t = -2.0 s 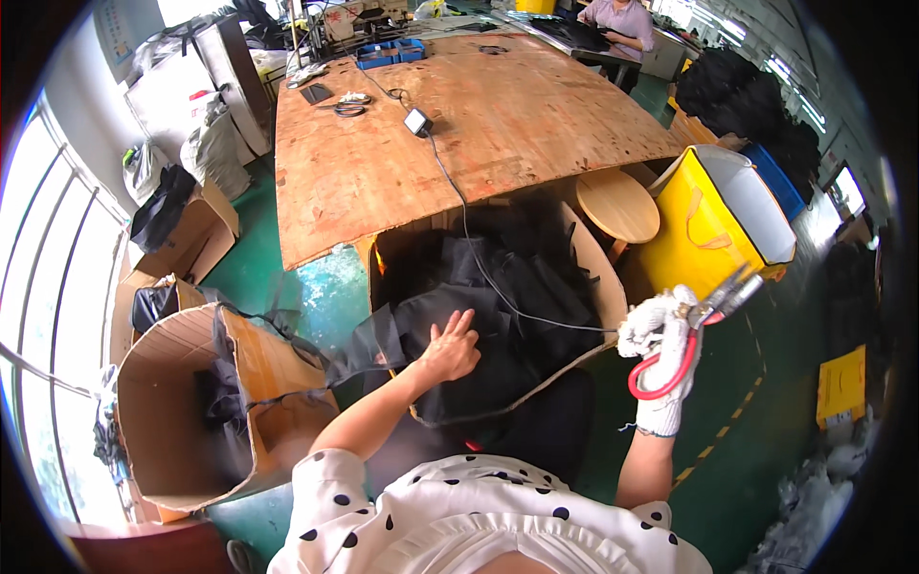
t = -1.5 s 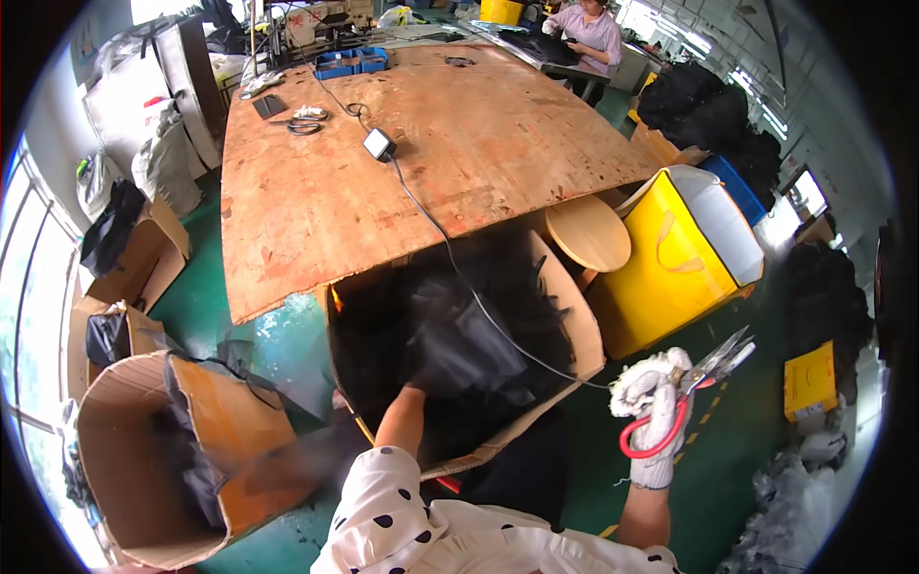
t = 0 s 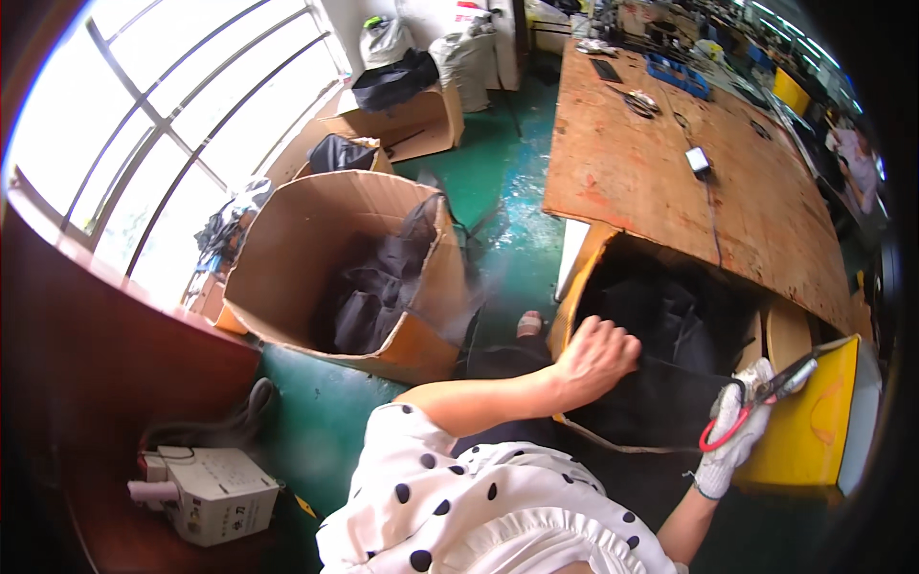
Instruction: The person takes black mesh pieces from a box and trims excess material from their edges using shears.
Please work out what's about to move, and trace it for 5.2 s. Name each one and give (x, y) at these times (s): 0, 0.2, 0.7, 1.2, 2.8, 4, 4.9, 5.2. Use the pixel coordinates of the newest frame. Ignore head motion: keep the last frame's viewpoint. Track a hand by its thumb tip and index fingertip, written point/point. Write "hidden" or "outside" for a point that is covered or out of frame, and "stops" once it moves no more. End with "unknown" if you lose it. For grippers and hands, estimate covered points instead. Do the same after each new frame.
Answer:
red-handled shears: (755, 397) (751, 392) (766, 398) (758, 382) (681, 398) (777, 397) (726, 481) (674, 429)
long black mesh strip: (653, 399) (647, 402) (669, 407) (658, 385) (617, 389) (685, 398) (647, 367) (642, 363)
left hand: (627, 372)/(630, 346) (572, 447)/(604, 399) (627, 391)/(628, 377) (628, 349)/(634, 363) (645, 350)/(655, 352) (651, 351)/(647, 360) (658, 329)/(664, 345) (659, 333)/(664, 347)
right hand: (759, 389)/(760, 373) (764, 375)/(771, 368) (780, 386)/(773, 380) (754, 369)/(760, 353) (678, 397)/(661, 401) (759, 386)/(773, 372) (735, 451)/(732, 450) (676, 421)/(654, 432)

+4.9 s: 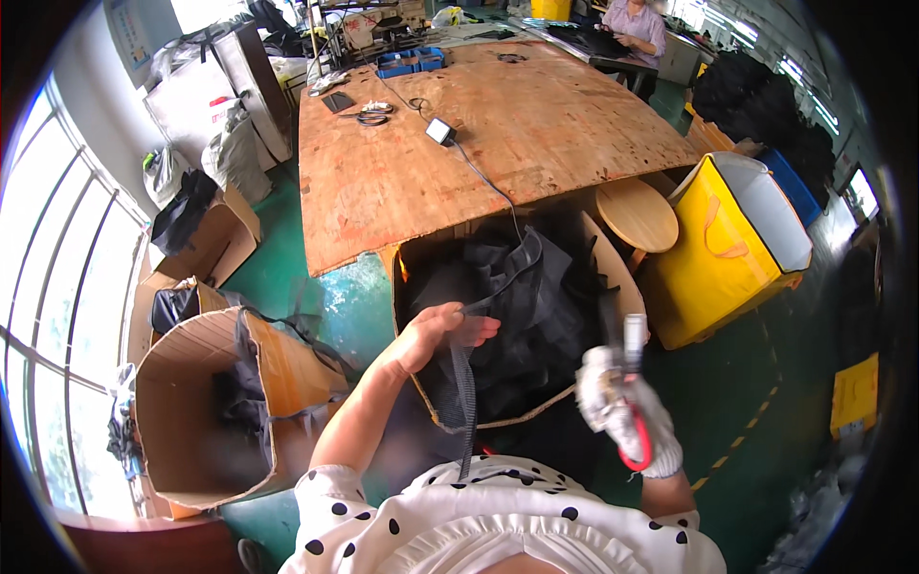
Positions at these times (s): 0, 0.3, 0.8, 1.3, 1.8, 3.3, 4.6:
red-handled shears: (632, 387) (538, 382) (523, 362) (529, 365) (544, 365) (564, 333) (642, 278)
long black mesh strip: (481, 344) (472, 345) (466, 368) (468, 367) (487, 379) (480, 384) (524, 367)
left hand: (457, 312)/(480, 317) (458, 315)/(479, 320) (462, 328)/(478, 329) (462, 334)/(480, 332) (482, 327)/(481, 352) (502, 334)/(495, 333) (468, 372)/(463, 356)
right hand: (621, 356)/(612, 361) (534, 375)/(519, 397) (521, 368)/(503, 379) (530, 367)/(510, 383) (544, 356)/(525, 371) (552, 338)/(544, 322) (653, 272)/(657, 281)

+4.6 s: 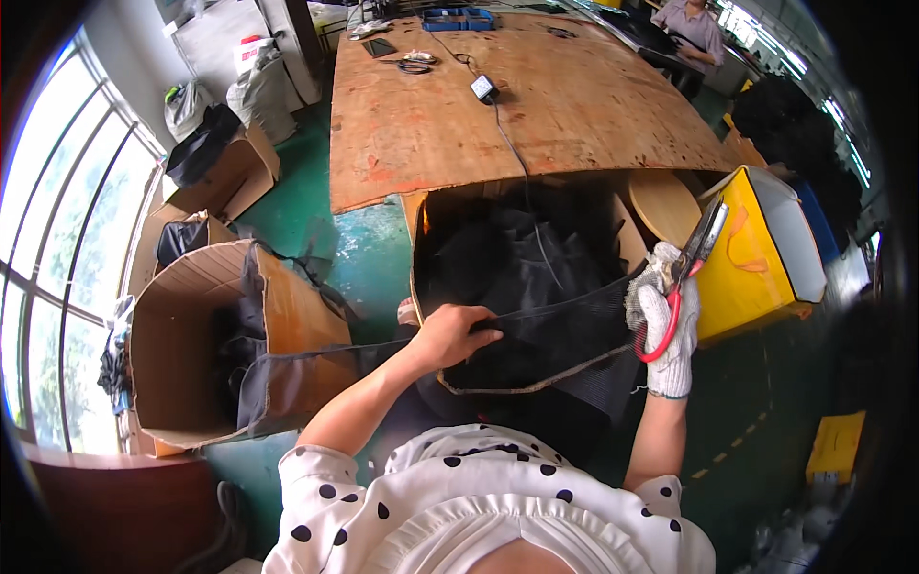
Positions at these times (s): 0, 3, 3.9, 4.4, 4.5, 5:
red-handled shears: (681, 276) (638, 351) (558, 342) (576, 323) (586, 315) (658, 267)
long black mesh strip: (553, 342) (466, 337) (492, 355) (490, 344) (494, 345) (546, 316)
left hand: (495, 337)/(493, 320) (467, 270)/(496, 273) (503, 305)/(520, 312) (496, 296)/(512, 296) (501, 295)/(517, 285) (468, 321)/(463, 305)
right hand: (692, 272)/(694, 282) (629, 331)/(624, 335) (556, 339)/(534, 358) (575, 322)/(555, 340) (579, 319)/(563, 323) (658, 250)/(656, 248)

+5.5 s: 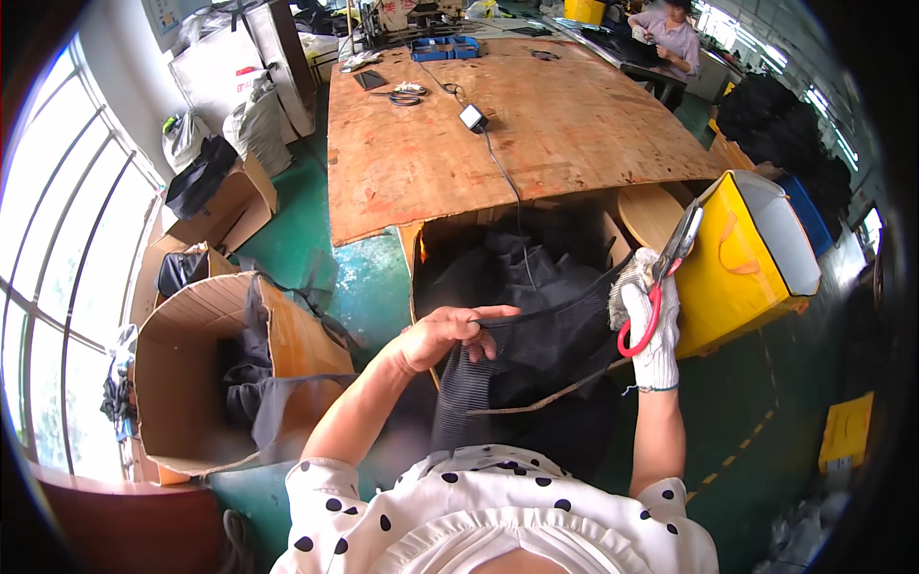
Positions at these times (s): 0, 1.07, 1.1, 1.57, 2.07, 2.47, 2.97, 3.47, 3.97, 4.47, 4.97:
red-handled shears: (662, 276) (554, 370) (555, 366) (553, 344) (613, 299) (670, 280) (667, 282) (576, 374) (554, 348) (593, 315) (672, 282)
long black mesh strip: (524, 347) (485, 354) (485, 355) (488, 356) (532, 358) (550, 344) (544, 334) (485, 359) (486, 367) (514, 364) (553, 343)
left hand: (484, 334)/(493, 342) (483, 308)/(511, 313) (484, 310)/(511, 316) (495, 312)/(515, 318) (534, 343)/(533, 313) (488, 338)/(487, 332) (488, 308)/(514, 316) (491, 300)/(511, 302) (496, 314)/(517, 314) (526, 313)/(541, 290) (496, 341)/(491, 326)
right hand: (632, 283)/(644, 255) (549, 368)/(534, 383) (549, 367)/(534, 381) (553, 339)/(537, 358) (617, 280)/(613, 292) (636, 290)/(656, 255) (648, 276)/(654, 263) (569, 359)/(556, 380) (551, 348)/(537, 364) (560, 329)/(570, 297) (642, 291)/(655, 259)

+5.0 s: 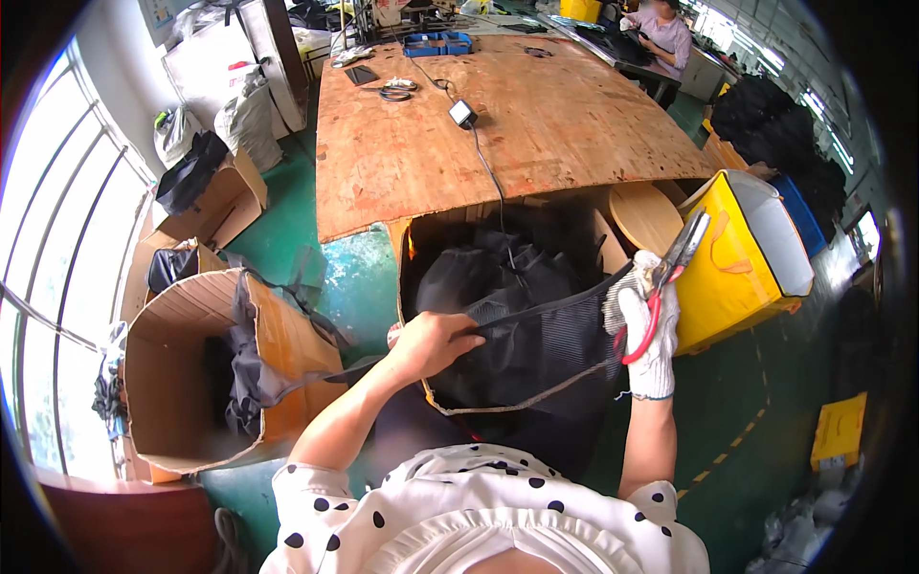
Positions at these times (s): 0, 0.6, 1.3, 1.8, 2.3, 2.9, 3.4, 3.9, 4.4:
red-handled shears: (661, 283) (668, 288) (631, 380) (545, 357) (556, 334) (667, 277) (687, 283) (656, 289) (701, 379)
long black mesh strip: (538, 344) (526, 351) (477, 344) (480, 364) (491, 364) (549, 344) (564, 340) (536, 340) (491, 351)
left hand: (481, 342)/(476, 326) (499, 316)/(516, 325) (476, 296)/(501, 297) (487, 309)/(509, 309) (495, 301)/(519, 295) (484, 341)/(480, 321) (501, 314)/(496, 322) (487, 314)/(515, 327) (489, 295)/(520, 296)
right hand: (630, 291)/(644, 260) (641, 280)/(645, 278) (615, 360)/(613, 368) (542, 347)/(528, 370) (554, 332)/(536, 351) (639, 283)/(641, 255) (655, 294)/(665, 261) (657, 270)/(653, 278) (703, 354)/(698, 362)

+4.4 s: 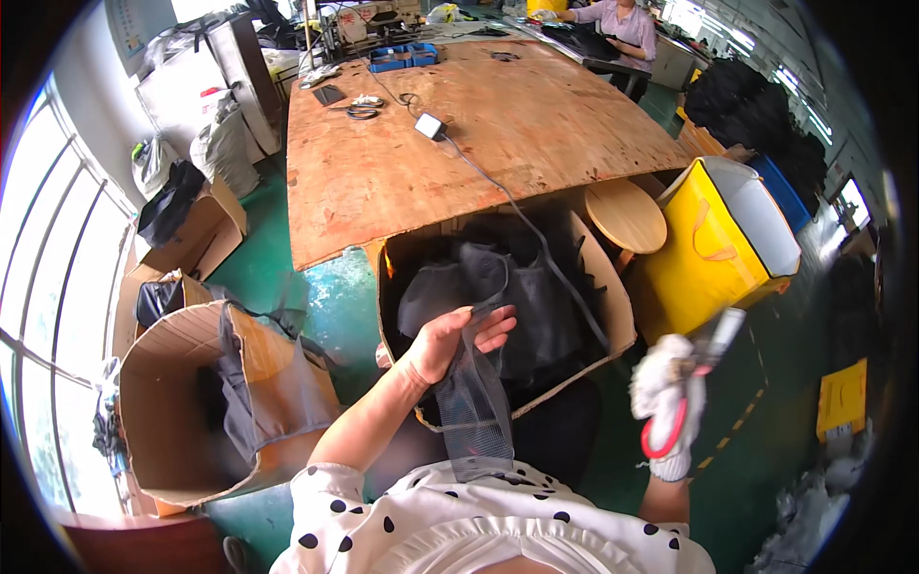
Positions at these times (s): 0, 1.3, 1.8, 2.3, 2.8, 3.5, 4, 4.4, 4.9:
red-handled shears: (689, 376) (564, 321) (651, 279) (650, 280) (580, 374) (539, 358) (572, 316) (649, 278) (650, 281)
long black mesh strip: (474, 366) (510, 371) (552, 356) (513, 357) (480, 364) (480, 375) (503, 357) (544, 353) (501, 368)
left hand: (466, 310)/(498, 308) (514, 328)/(525, 306) (482, 356)/(481, 351) (475, 324)/(509, 322) (474, 315)/(504, 308) (482, 327)/(508, 325) (502, 311)/(511, 289) (491, 360)/(490, 334) (480, 345)/(502, 343)
right hand: (690, 350)/(686, 358) (537, 334)/(544, 312) (629, 278)/(639, 251) (634, 278)/(640, 269) (576, 362)/(569, 378) (535, 357)/(523, 374) (553, 325)/(553, 305) (624, 277)/(632, 262) (624, 286)/(637, 280)

